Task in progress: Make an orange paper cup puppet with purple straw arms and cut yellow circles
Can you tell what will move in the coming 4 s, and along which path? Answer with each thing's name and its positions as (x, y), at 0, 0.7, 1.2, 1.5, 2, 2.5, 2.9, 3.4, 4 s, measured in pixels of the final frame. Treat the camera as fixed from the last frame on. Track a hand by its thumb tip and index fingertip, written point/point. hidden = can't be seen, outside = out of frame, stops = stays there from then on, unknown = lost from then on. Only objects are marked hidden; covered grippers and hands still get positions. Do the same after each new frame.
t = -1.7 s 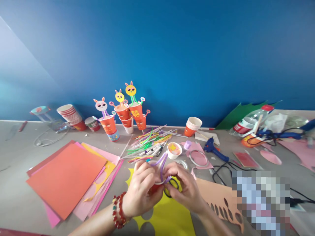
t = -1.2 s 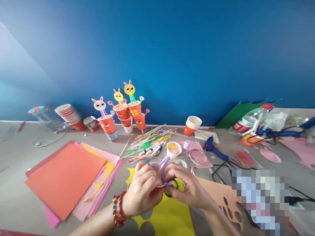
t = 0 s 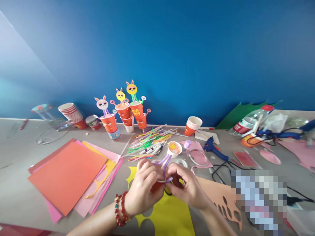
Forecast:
orange paper cup puppet with purple straw arms: (157, 182) (155, 178) (154, 177) (154, 177) (155, 179) (157, 181) (159, 183) (168, 192) (172, 200)
left hand: (160, 181)/(163, 183) (160, 177)/(159, 179) (158, 175)/(158, 177) (157, 174)/(156, 176) (158, 177)/(161, 179) (161, 187)/(166, 179) (143, 175)/(147, 165) (149, 180)/(154, 174) (156, 182)/(164, 176)
right hand: (167, 182)/(168, 181) (179, 164)/(179, 169) (177, 163)/(178, 173) (170, 165)/(175, 173) (166, 182)/(164, 175) (169, 181)/(168, 182) (178, 181)/(176, 181) (184, 178)/(183, 178) (187, 183)/(185, 182)

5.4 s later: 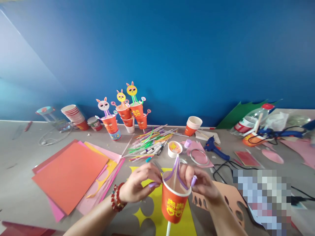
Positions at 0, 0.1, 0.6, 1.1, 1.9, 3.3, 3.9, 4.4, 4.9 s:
orange paper cup puppet with purple straw arms: (175, 198) (174, 198) (171, 197) (169, 198) (170, 202) (171, 212) (174, 220) (173, 215) (171, 209)
left hand: (157, 184)/(162, 184) (157, 183)/(162, 184) (153, 185)/(157, 185) (154, 184)/(156, 186) (156, 187)/(162, 185) (152, 195)/(164, 196) (153, 221)/(161, 212) (155, 197)/(159, 190) (155, 196)/(156, 188)
right hand: (192, 188)/(191, 188) (192, 190)/(191, 191) (186, 196)/(189, 200) (184, 197)/(187, 201) (185, 200)/(187, 200) (185, 207)/(187, 205) (191, 215)/(191, 209) (192, 207)/(190, 202) (187, 195)/(184, 190)

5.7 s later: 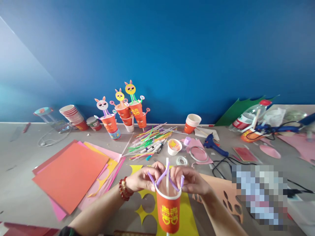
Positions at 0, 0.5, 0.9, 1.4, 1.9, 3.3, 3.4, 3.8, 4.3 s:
orange paper cup puppet with purple straw arms: (168, 206) (169, 207) (170, 207) (167, 201) (165, 199) (165, 201) stops
left hand: (156, 193)/(156, 187) (158, 192)/(156, 188) (159, 192)/(157, 187) (151, 186)/(161, 174) (166, 162)/(163, 163) (163, 164)/(163, 164) (162, 164)/(163, 164) (164, 165)/(165, 167) (162, 164)/(161, 162)
right hand: (182, 191)/(181, 188) (183, 192)/(180, 189) (182, 191)/(181, 188) (182, 188)/(180, 186) (176, 191)/(176, 188) (175, 188)/(177, 187) (175, 189)/(176, 187) (177, 190)/(177, 188) (179, 184)/(178, 184)

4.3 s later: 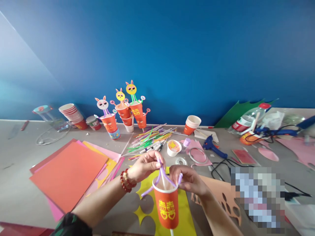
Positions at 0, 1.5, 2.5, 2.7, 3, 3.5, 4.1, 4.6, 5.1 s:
orange paper cup puppet with purple straw arms: (166, 203) (166, 195) (167, 197) (166, 196) (167, 192) (163, 189) (161, 182) stops
left hand: (162, 165)/(161, 163) (150, 175)/(157, 172) (147, 183)/(150, 183) (149, 182)/(152, 181) (150, 181)/(155, 175) (156, 201)/(164, 169) (156, 198)/(160, 167) (155, 200)/(159, 169) (155, 203)/(158, 170)
right hand: (178, 186)/(178, 185) (179, 184)/(180, 185) (180, 187)/(181, 187) (179, 186)/(181, 187) (179, 183)/(182, 186) (179, 185)/(175, 183) (177, 178)/(172, 170) (178, 168)/(175, 168) (178, 169)/(178, 170)

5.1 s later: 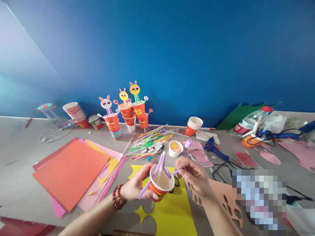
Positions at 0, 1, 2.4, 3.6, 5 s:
orange paper cup puppet with purple straw arms: (161, 182) (160, 173) (163, 176) (163, 170) (163, 170)
left hand: (157, 202)/(160, 170) (159, 189)/(152, 159) (153, 181)/(158, 180) (157, 173)/(156, 176) (156, 172)/(153, 176)
right hand: (181, 169)/(180, 170) (162, 182)/(158, 179) (165, 180)/(165, 185) (165, 176)/(163, 181) (164, 176)/(162, 181)

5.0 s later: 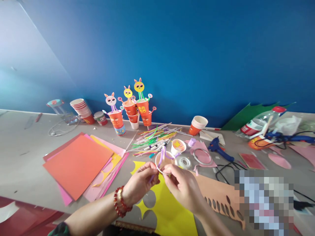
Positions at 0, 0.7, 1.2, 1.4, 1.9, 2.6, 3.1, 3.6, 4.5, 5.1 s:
orange paper cup puppet with purple straw arms: (165, 167) (166, 167) (167, 169) (166, 170) (166, 171) (166, 181) (164, 186) (159, 188) (162, 181) (162, 164)
left hand: (158, 169)/(155, 172) (157, 167)/(155, 173) (158, 169)/(157, 177) (158, 168)/(155, 178) (157, 167)/(155, 177) (160, 169)/(157, 180) (160, 173)/(156, 184) (160, 178)/(162, 187) (154, 167)/(151, 178) (153, 165)/(152, 172)
right hand: (166, 173)/(164, 177) (166, 174)/(163, 177) (167, 174)/(163, 175) (167, 173)/(162, 171) (167, 173)/(160, 173) (163, 176)/(158, 174) (166, 176)/(163, 183) (167, 180)/(165, 188) (194, 180)/(194, 194) (173, 192)/(171, 195)

